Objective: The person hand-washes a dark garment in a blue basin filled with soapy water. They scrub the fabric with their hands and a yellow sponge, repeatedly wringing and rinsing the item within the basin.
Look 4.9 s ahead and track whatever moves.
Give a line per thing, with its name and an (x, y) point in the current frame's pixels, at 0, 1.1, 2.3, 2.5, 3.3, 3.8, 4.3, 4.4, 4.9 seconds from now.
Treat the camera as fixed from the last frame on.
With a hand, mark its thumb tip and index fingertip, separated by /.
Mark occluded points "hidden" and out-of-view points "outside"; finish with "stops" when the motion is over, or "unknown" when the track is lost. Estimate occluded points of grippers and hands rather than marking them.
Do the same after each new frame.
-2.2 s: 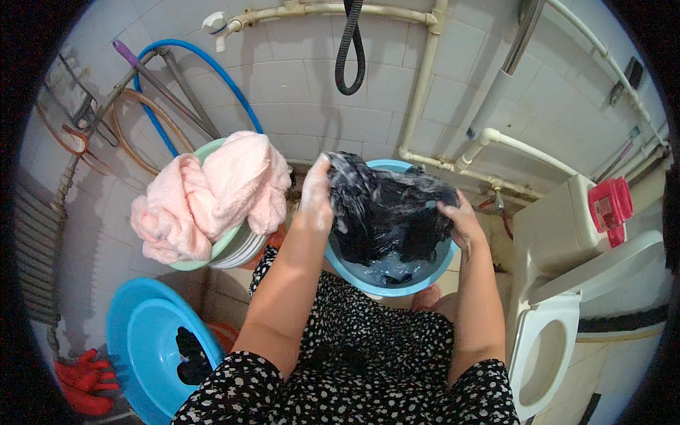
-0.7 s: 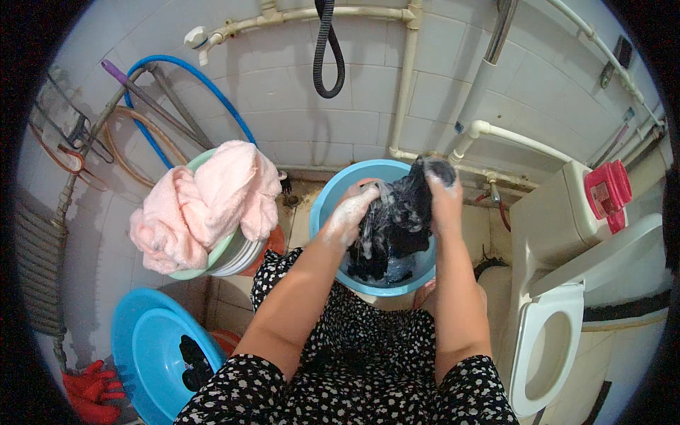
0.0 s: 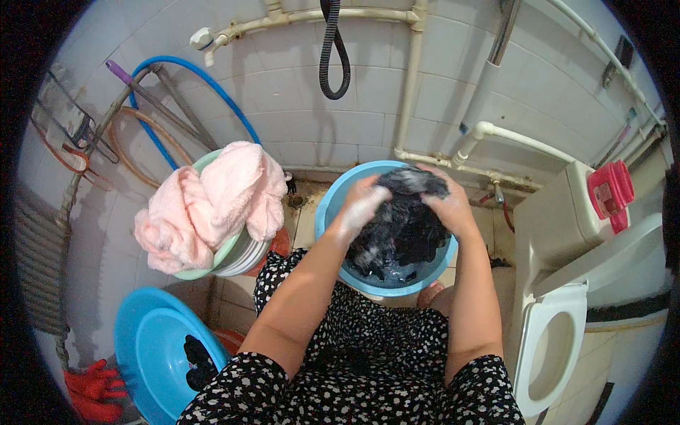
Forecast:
dark soapy garment: (401, 216) (393, 218) (398, 210) (387, 220) (388, 224) (401, 219) (391, 206) (380, 202) (384, 217)
left hand: (391, 195)/(401, 185) (389, 183)/(400, 179) (380, 178)/(389, 180) (394, 177)/(406, 181) (382, 192)/(388, 189) (391, 172)/(397, 174) (367, 168)/(383, 169) (369, 165)/(386, 167) (381, 180)/(387, 180)
right hand: (419, 196)/(417, 171) (395, 179)/(404, 170) (416, 189)/(424, 168) (388, 214)/(391, 206) (394, 186)/(393, 174) (417, 185)/(415, 176) (409, 198)/(409, 176) (366, 219)/(367, 189) (393, 188)/(398, 170)

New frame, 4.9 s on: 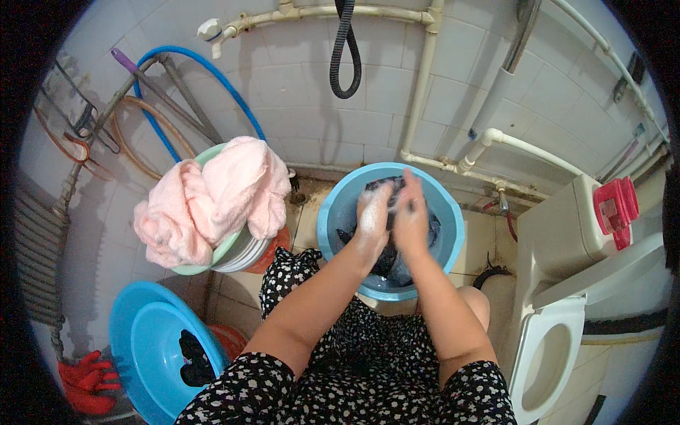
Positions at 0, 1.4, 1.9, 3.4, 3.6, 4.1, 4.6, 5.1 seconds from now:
dark soapy garment: (390, 221) (401, 219) (409, 207) (423, 208) (444, 212) (389, 221) (395, 234) (399, 214)
left hand: (389, 183)/(394, 183) (397, 196)/(405, 187) (399, 193)/(406, 174) (427, 221)/(410, 166) (430, 248)/(425, 190) (384, 177)/(400, 164) (396, 186)/(408, 187) (383, 175)/(391, 171)
right hand: (400, 191)/(406, 173) (413, 182)/(421, 167) (451, 176)/(425, 167) (442, 183)/(441, 172) (474, 187)/(470, 171) (407, 217)/(413, 189) (400, 193)/(408, 193) (427, 183)/(423, 178)

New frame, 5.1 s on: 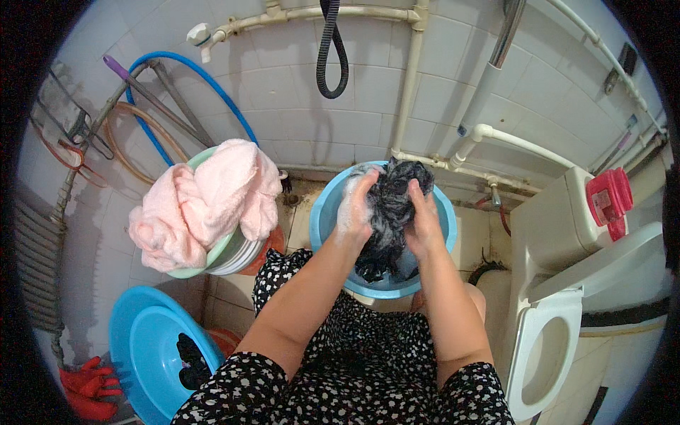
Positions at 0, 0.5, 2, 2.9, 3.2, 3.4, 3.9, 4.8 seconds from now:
left hand: (373, 173)/(380, 170) (371, 176)/(386, 167) (366, 163)/(382, 160) (357, 164)/(367, 164) (362, 168)/(376, 167) (370, 175)/(383, 172) (386, 185)/(390, 184) (345, 159)/(361, 160)
right hand: (417, 181)/(413, 176) (375, 218)/(381, 196) (395, 217)/(398, 189) (431, 184)/(400, 182) (455, 178)/(429, 169) (411, 178)/(408, 172) (393, 189)/(403, 180) (408, 209)/(405, 176)

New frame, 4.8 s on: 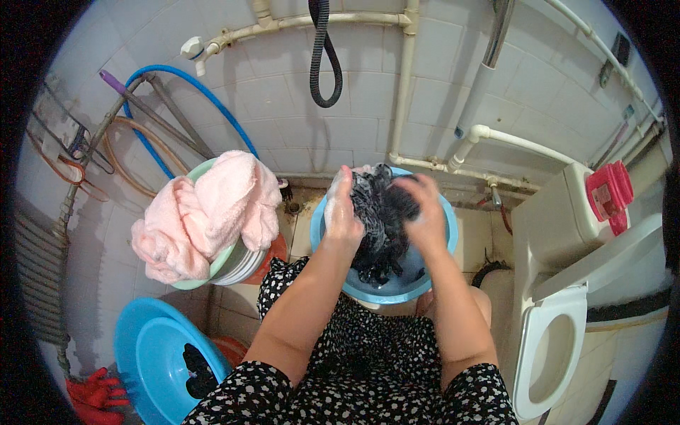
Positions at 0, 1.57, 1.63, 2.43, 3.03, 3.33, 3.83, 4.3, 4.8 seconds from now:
dark soapy garment: (380, 220) (380, 226) (378, 226) (377, 229) (397, 230) (387, 229) (429, 209) (452, 211) (412, 212)
left hand: (344, 166)/(360, 166) (379, 185)/(392, 180) (375, 188)/(388, 183) (363, 175)/(370, 182) (383, 186)/(384, 190) (366, 181)/(371, 186) (425, 233)/(419, 197) (417, 213)/(420, 223) (372, 171)/(396, 170)
right hand: (408, 213)/(404, 181) (362, 244)/(370, 198) (362, 239)/(368, 204) (382, 217)/(383, 195) (415, 193)/(408, 189) (387, 204)/(388, 199) (477, 165)/(472, 161) (524, 175)/(511, 167) (454, 183)/(454, 173)

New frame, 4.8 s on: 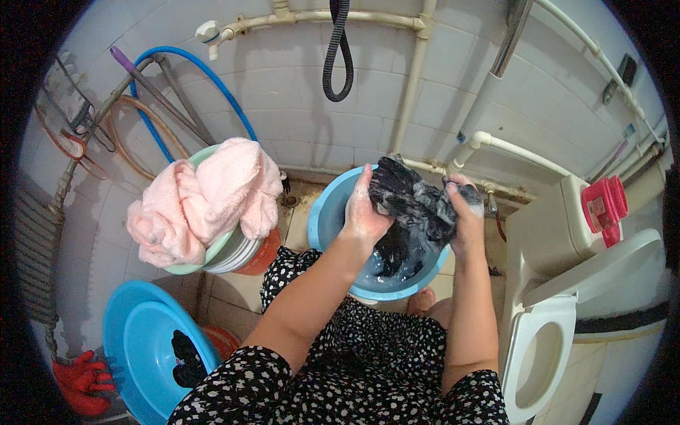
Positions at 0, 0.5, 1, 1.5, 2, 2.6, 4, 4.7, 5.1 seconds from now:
dark soapy garment: (409, 210) (391, 203) (387, 211) (427, 203) (388, 211) (401, 207) (384, 219) (419, 218) (377, 221)
left hand: (373, 168)/(396, 169) (385, 194)/(392, 186) (376, 185)/(382, 180) (382, 184)/(409, 211) (378, 176)/(367, 163) (381, 181)/(385, 174) (377, 179)/(384, 175) (404, 195)/(382, 180) (377, 184)/(375, 169)
right hand: (452, 185)/(452, 175) (400, 188)/(405, 168) (402, 193)/(408, 178) (440, 210)/(450, 188) (385, 231)/(395, 190) (416, 195)/(422, 178) (371, 224)/(384, 202) (452, 191)/(458, 183) (364, 229)/(378, 220)

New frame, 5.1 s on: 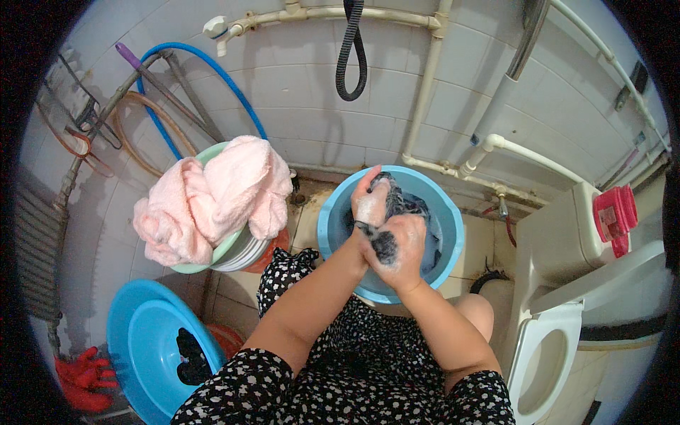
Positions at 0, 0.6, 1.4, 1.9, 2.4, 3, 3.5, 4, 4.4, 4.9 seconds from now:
dark soapy garment: (389, 223) (400, 223) (415, 213) (409, 220) (382, 200) (396, 209) (405, 218) (390, 227) (389, 222) (393, 229)
left hand: (390, 185)/(387, 170) (388, 183)/(390, 169) (393, 188)/(386, 179) (404, 199)/(401, 182) (366, 171)/(376, 144) (374, 171)/(385, 156) (396, 185)/(408, 178) (384, 168)/(390, 165) (393, 180)/(398, 173) (386, 175)/(393, 182)
right hand: (376, 232)/(390, 224) (415, 205)/(413, 197) (447, 189)/(440, 182) (412, 198)/(420, 185) (408, 233)/(424, 188) (441, 197)/(451, 181) (410, 203)/(406, 182) (410, 229)/(417, 187) (378, 241)/(394, 232) (393, 213)/(410, 202)

